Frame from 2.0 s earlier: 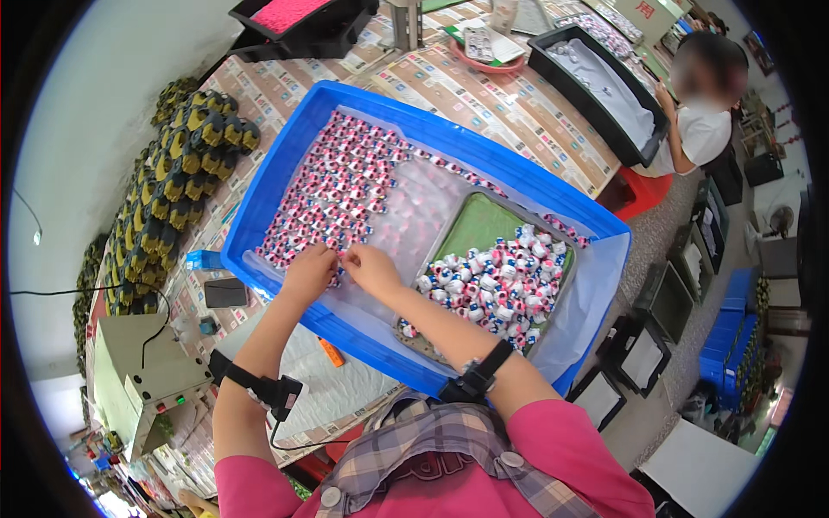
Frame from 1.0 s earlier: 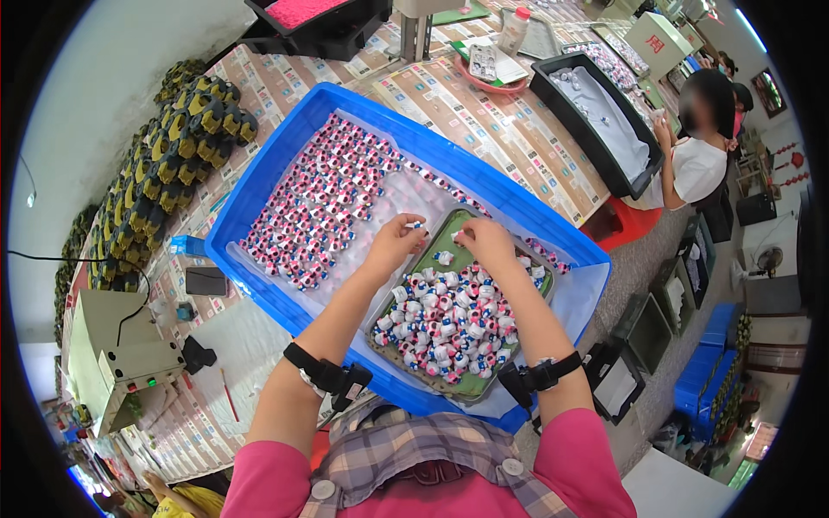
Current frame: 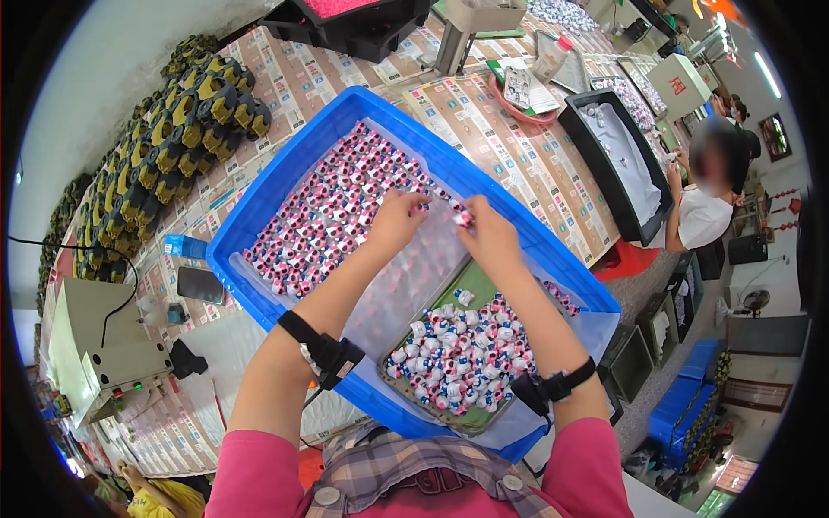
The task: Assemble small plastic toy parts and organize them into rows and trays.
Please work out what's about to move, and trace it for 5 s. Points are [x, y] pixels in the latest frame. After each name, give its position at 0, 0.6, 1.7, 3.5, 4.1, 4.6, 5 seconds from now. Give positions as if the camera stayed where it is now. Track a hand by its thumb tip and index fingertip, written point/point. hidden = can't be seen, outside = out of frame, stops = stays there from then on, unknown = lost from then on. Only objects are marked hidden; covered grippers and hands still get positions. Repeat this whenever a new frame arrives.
white, pink and blue toy part: [462, 219] [444, 198] hidden hidden hidden hidden hidden
white, pink and blue toy part: hidden hidden hidden [486, 278] [407, 243] hidden hidden
left hand: [427, 219]/[423, 197] [423, 212]/[423, 202] [451, 270]/[451, 254] [485, 307]/[475, 300] [386, 261]/[390, 250] [397, 262]/[399, 253] [425, 316]/[441, 307]
right hand: [462, 230]/[467, 213] [456, 211]/[454, 202] [496, 277]/[497, 268] [490, 285]/[489, 272] [403, 253]/[413, 240] [434, 247]/[440, 237] [457, 318]/[451, 307]

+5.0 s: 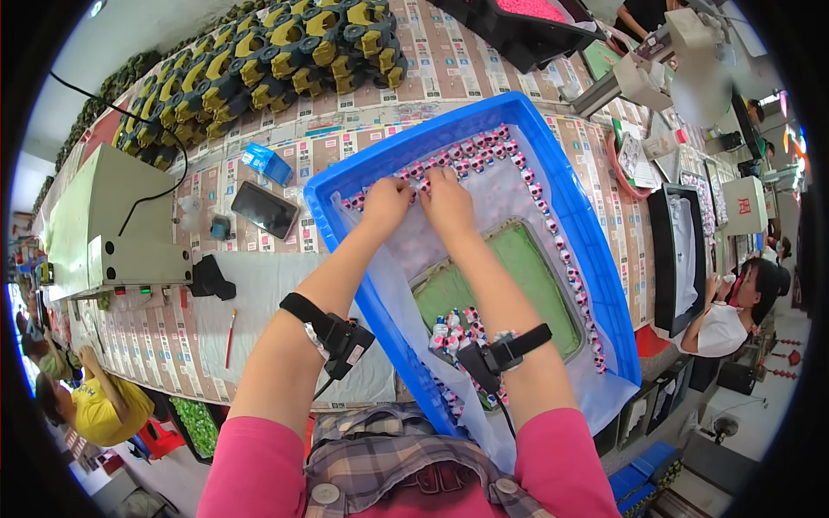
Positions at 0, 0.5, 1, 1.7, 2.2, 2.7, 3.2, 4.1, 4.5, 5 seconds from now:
white, pink and blue toy part: hidden [452, 256] [367, 238] hidden hidden hidden hidden hidden hidden hidden
white, pink and blue toy part: hidden hidden hidden hidden hidden hidden hidden [408, 263] [330, 277] hidden
white, pink and blue toy part: hidden hidden hidden hidden hidden hidden hidden [439, 238] [375, 261] hidden
left hand: [410, 279]/[425, 268] [418, 276]/[418, 264] [358, 245]/[362, 249] [385, 272]/[383, 262] [380, 287]/[384, 270] [339, 275]/[332, 267] [361, 274]/[364, 265] [411, 281]/[417, 260] [333, 287]/[341, 275] [318, 295]/[317, 286]
right hand: [442, 276]/[435, 267] [447, 267]/[447, 252] [376, 242]/[371, 232] [432, 269]/[438, 255] [416, 246]/[413, 228] [348, 265]/[344, 258] [409, 240]/[403, 237] [436, 249]/[436, 234] [368, 273]/[369, 259] [335, 289]/[330, 279]

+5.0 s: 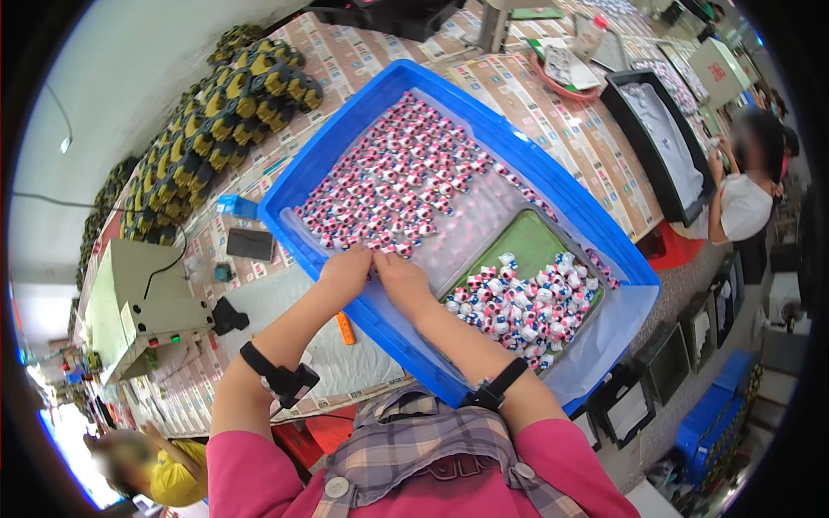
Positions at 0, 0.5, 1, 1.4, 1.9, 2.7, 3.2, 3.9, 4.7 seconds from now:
white, pink and blue toy part: hidden hidden [492, 262] [477, 218] [473, 173] hidden hidden hidden hidden
white, pink and blue toy part: hidden hidden [520, 243] [524, 236] [487, 171] hidden hidden hidden hidden
white, pink and blue toy part: hidden hidden hidden hidden hidden [510, 256] [505, 230] [467, 192] hidden
left hand: [364, 274]/[364, 265] [459, 283]/[458, 272] [494, 275]/[490, 260] [480, 218]/[479, 214] [481, 188]/[477, 180] [484, 280]/[486, 274] [471, 231]/[468, 219] [457, 207]/[459, 198] [459, 271]/[467, 259]
right hand: [384, 272]/[380, 261] [497, 255]/[503, 243] [517, 244]/[524, 233] [522, 241]/[525, 227] [491, 187]/[491, 178] [506, 266]/[507, 250] [503, 240]/[510, 226] [477, 197]/[476, 189] [482, 265]/[488, 251]

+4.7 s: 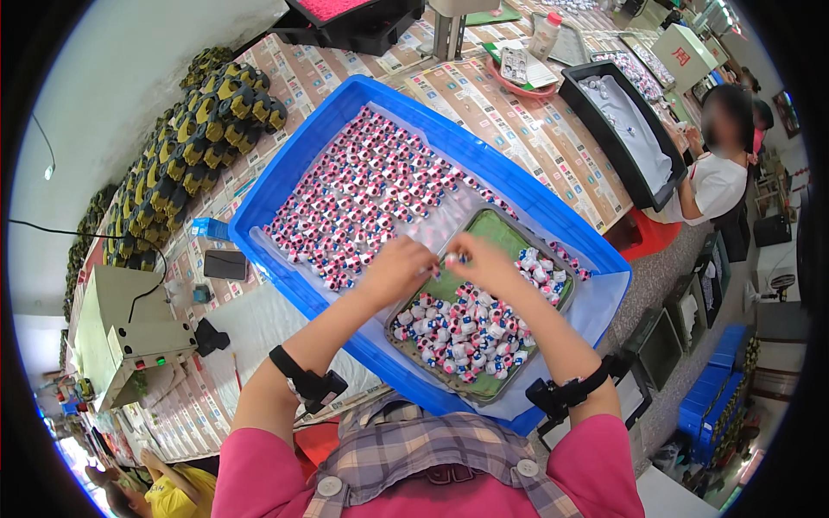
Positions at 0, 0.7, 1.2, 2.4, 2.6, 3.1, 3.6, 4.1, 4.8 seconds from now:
white, pink and blue toy part: [452, 260] [422, 219] hidden hidden hidden hidden hidden hidden hidden
white, pink and blue toy part: hidden hidden hidden hidden hidden [452, 278] [423, 273] [393, 267] hidden
left hand: [425, 276]/[431, 263] [402, 238]/[407, 224] [425, 302]/[431, 296] [389, 264]/[393, 254] [403, 300]/[408, 288] [418, 315]/[422, 307] [422, 307]/[426, 296] [370, 278]/[366, 274] [378, 284]/[381, 276]
right hand: [447, 268]/[452, 254] [427, 216]/[434, 212] [458, 286]/[455, 278] [422, 242]/[423, 236] [440, 288]/[438, 282] [453, 283]/[455, 275] [458, 285]/[454, 270] [391, 273]/[396, 261] [444, 283]/[435, 275]

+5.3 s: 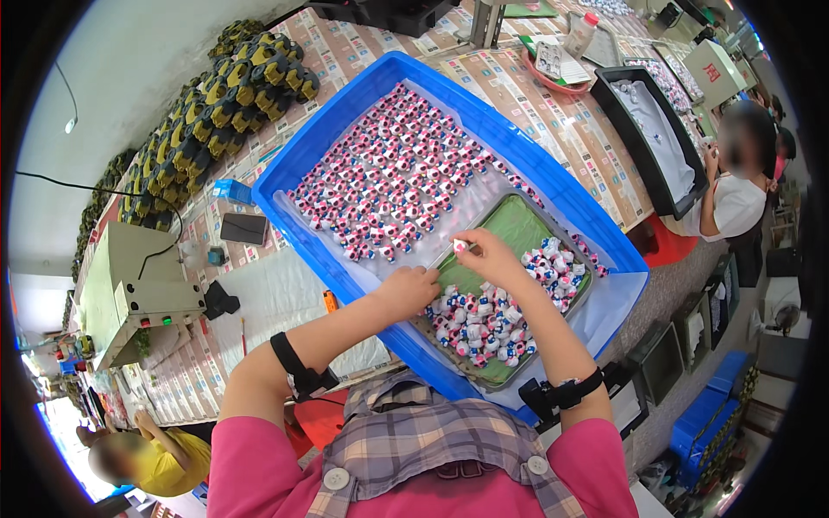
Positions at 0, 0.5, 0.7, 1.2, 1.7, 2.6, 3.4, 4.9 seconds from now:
white, pink and blue toy part: [460, 246] [461, 240] [421, 257] [377, 257] hidden hidden hidden hidden
white, pink and blue toy part: hidden [422, 279] [375, 246] hidden hidden hidden hidden hidden
white, pink and blue toy part: hidden hidden hidden hidden hidden [545, 249] [516, 216] [496, 182]
left hand: [420, 301]/[426, 293] [415, 287]/[420, 273] [380, 256]/[382, 247] [370, 270]/[360, 259] [361, 267]/[354, 264] [523, 263]/[525, 252] [513, 253]/[507, 242] [479, 189]/[476, 177]
right hand: [456, 256]/[453, 243] [456, 251]/[453, 234] [417, 268]/[418, 247] [382, 270]/[383, 258] [383, 262]/[383, 258] [549, 255]/[542, 245] [513, 221]/[518, 211] [499, 194]/[498, 184]

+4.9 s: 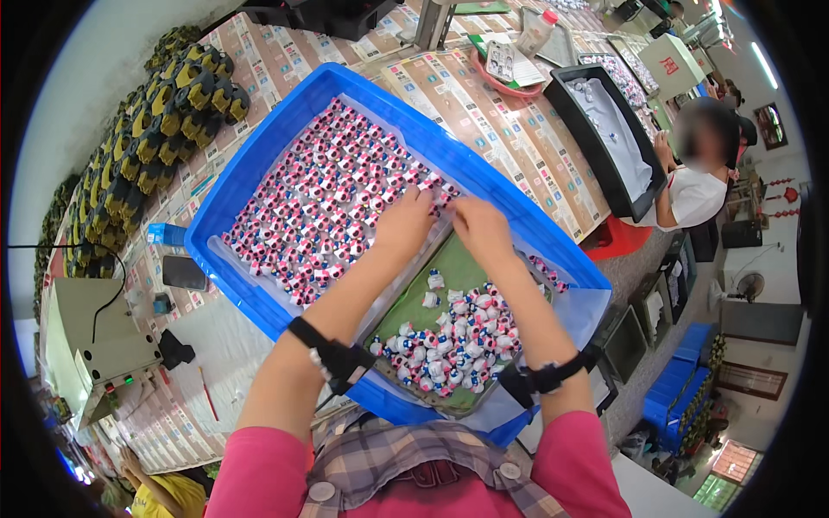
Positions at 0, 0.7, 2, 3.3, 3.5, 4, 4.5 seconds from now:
white, pink and blue toy part: hidden hidden hidden hidden hidden [453, 296] [454, 256]
left hand: [432, 215]/[428, 202] [434, 304]/[440, 293] [421, 249]/[426, 238] [398, 267]/[407, 253] [386, 263]/[399, 249] [430, 293]/[438, 283] [437, 316]/[448, 307]
right hand: [453, 220]/[452, 209] [468, 263]/[472, 248] [472, 250]/[470, 239] [428, 247]/[429, 230] [409, 251]/[407, 237] [460, 293]/[459, 287] [456, 266]/[458, 248]

